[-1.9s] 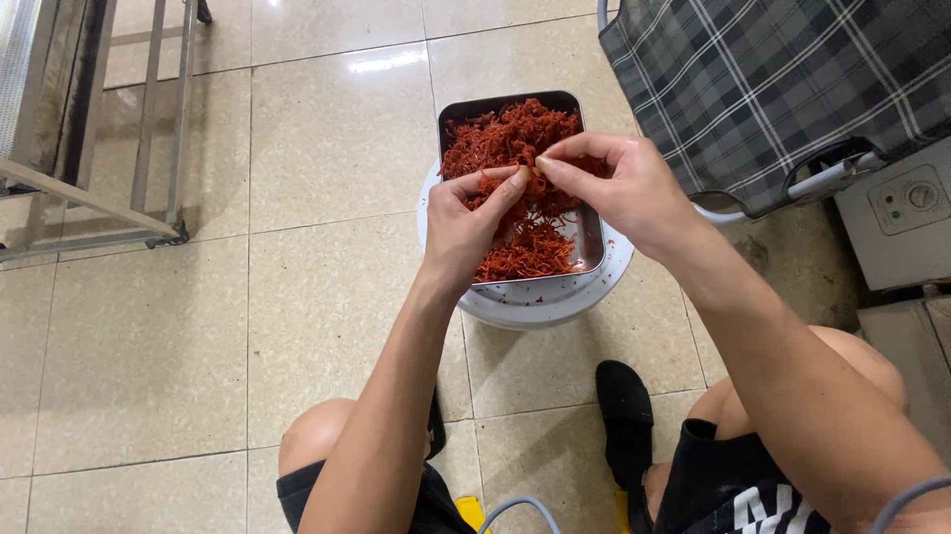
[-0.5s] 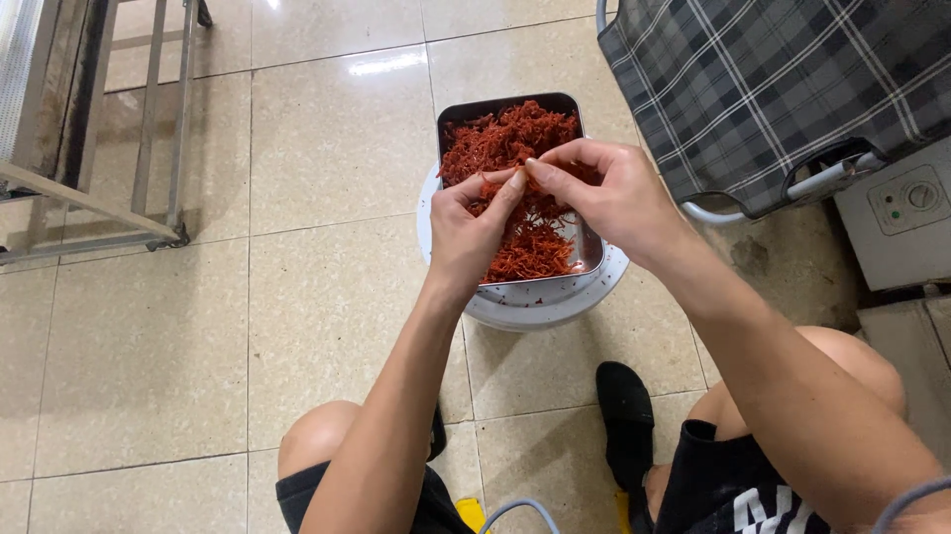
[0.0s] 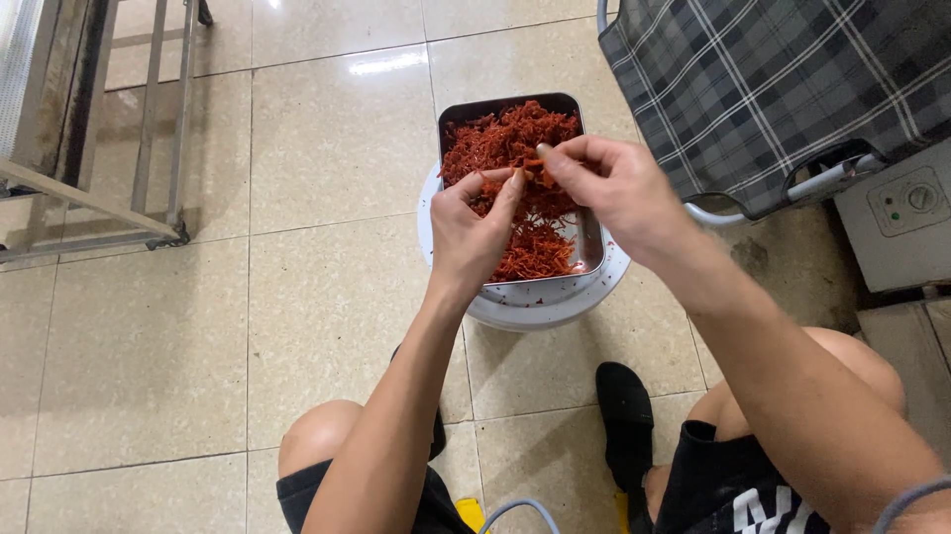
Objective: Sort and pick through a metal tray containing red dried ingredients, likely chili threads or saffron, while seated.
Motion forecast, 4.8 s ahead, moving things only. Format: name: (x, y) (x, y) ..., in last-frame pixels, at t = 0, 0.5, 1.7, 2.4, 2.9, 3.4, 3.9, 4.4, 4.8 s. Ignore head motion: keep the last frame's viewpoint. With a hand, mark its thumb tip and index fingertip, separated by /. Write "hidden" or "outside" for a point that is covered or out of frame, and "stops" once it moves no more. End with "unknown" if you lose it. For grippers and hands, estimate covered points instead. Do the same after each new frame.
clump of red dried shreds: (523, 177) (517, 182) (510, 192) (517, 198) (518, 197) (507, 197) stops
left hand: (520, 178)/(522, 173) (522, 182)/(519, 173) (519, 190)/(522, 184) (517, 197)/(515, 188) (499, 194)/(506, 186) (516, 197)/(519, 191) (520, 192)/(519, 191) (491, 183)/(499, 179) (509, 185)/(522, 183)
right hand: (551, 160)/(543, 164) (543, 168)/(537, 172) (530, 175)/(534, 176) (535, 174)/(539, 176) (548, 182)/(544, 170) (528, 185)/(525, 187) (529, 174)/(524, 186) (548, 165)/(537, 153) (522, 173)/(512, 167)

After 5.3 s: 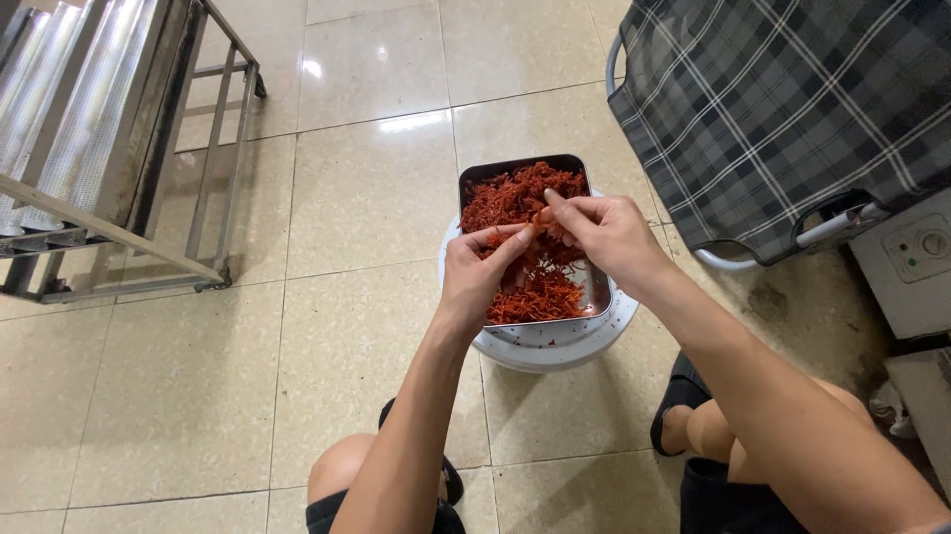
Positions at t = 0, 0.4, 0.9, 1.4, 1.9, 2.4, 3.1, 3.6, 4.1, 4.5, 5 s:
clump of red dried shreds: (533, 231) (525, 237) (526, 227) (527, 236) (530, 240) (530, 242) (527, 248) (505, 253) (510, 244) (524, 238) (530, 235)
left hand: (527, 234)/(534, 232) (527, 236)/(535, 235) (517, 229)/(527, 227) (527, 235)/(534, 233) (530, 239)/(536, 235) (533, 243)/(538, 240) (526, 243)/(531, 241) (505, 231)/(515, 248) (497, 217)/(522, 233) (515, 224)/(534, 244) (527, 238)/(538, 234)
right hand: (548, 202)/(542, 230) (539, 224)/(540, 224) (571, 191)/(568, 194) (540, 224)/(540, 225) (542, 227)/(542, 230) (543, 236)/(544, 239) (540, 232)/(531, 225) (550, 264)/(534, 256) (534, 233)/(534, 228) (538, 219)/(535, 218) (540, 217)/(530, 214)

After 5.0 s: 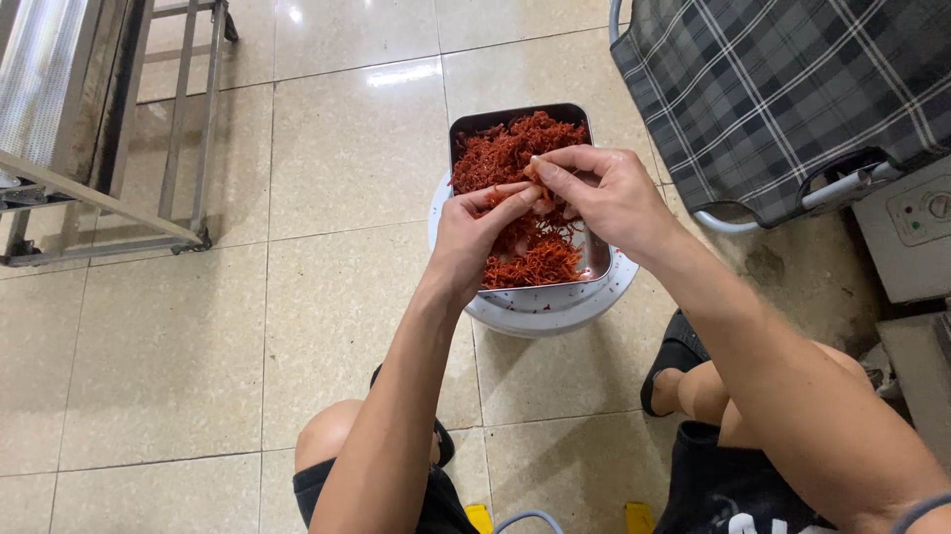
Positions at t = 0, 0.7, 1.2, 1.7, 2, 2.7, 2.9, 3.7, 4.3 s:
right hand: (542, 170)/(530, 167) (544, 176)/(539, 180) (545, 177)/(537, 179) (559, 172)/(548, 167) (545, 184)/(544, 188) (546, 179)/(546, 196) (565, 157)/(552, 168) (540, 178)/(535, 186) (561, 165)/(549, 173)

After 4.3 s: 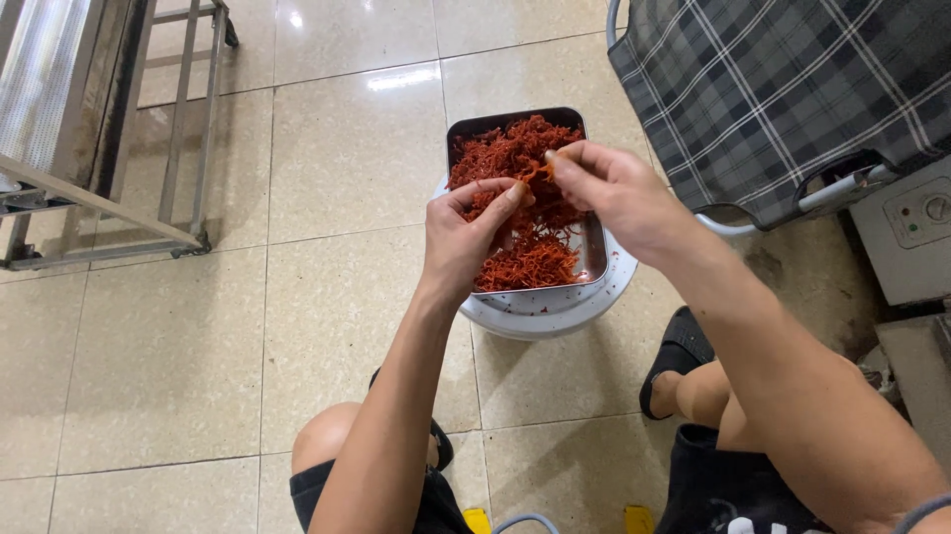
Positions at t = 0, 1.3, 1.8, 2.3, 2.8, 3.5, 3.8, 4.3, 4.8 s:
right hand: (556, 167)/(545, 175) (543, 185)/(543, 179) (542, 188)/(541, 178) (541, 191)/(539, 185) (538, 187)/(538, 182) (540, 191)/(540, 189) (539, 193)/(540, 188) (544, 182)/(544, 181) (540, 190)/(541, 188)

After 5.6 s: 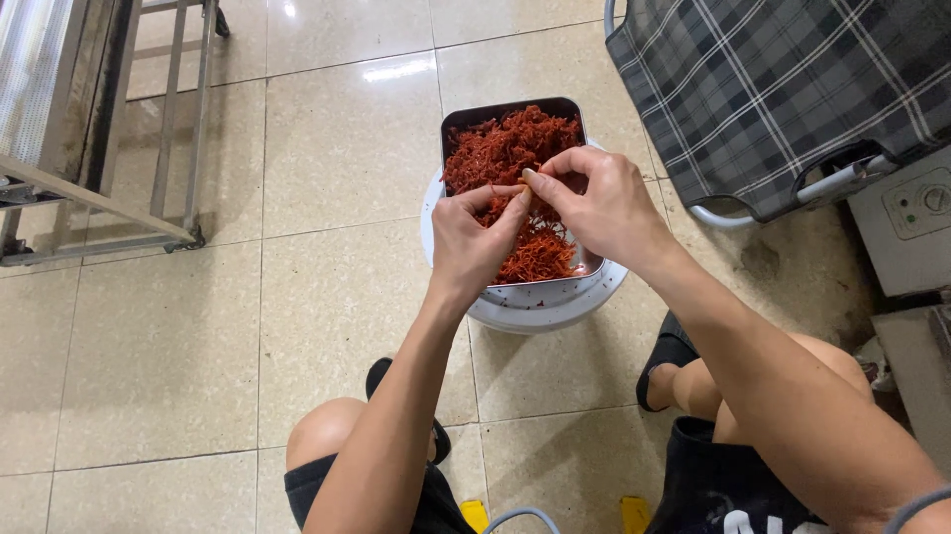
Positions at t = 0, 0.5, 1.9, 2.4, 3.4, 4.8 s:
right hand: (534, 179)/(544, 184) (543, 164)/(539, 170) (531, 187)/(541, 189) (532, 179)/(542, 183) (540, 170)/(534, 179) (552, 171)/(542, 159)

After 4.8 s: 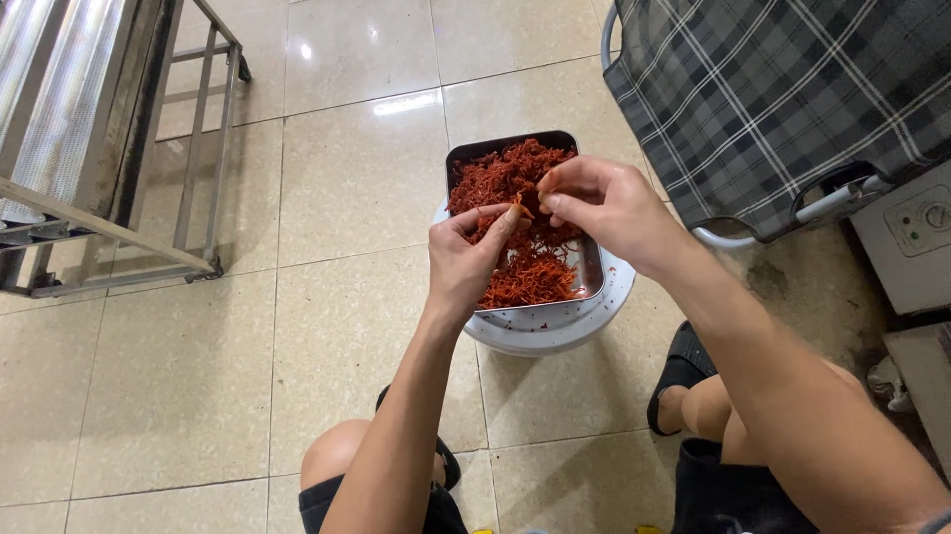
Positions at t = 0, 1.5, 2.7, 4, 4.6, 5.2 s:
clump of red dried shreds: (520, 212) (513, 198) (506, 231) (530, 215) (528, 208) (530, 201)
left hand: (511, 213)/(519, 206) (502, 210)/(509, 206) (493, 203)/(523, 216) (517, 220)/(526, 216) (511, 217)/(522, 210) (511, 215)/(520, 208)
right hand: (549, 201)/(541, 190) (546, 190)/(537, 200) (521, 214)/(523, 224) (541, 187)/(538, 190) (556, 177)/(553, 178) (551, 187)/(544, 187)

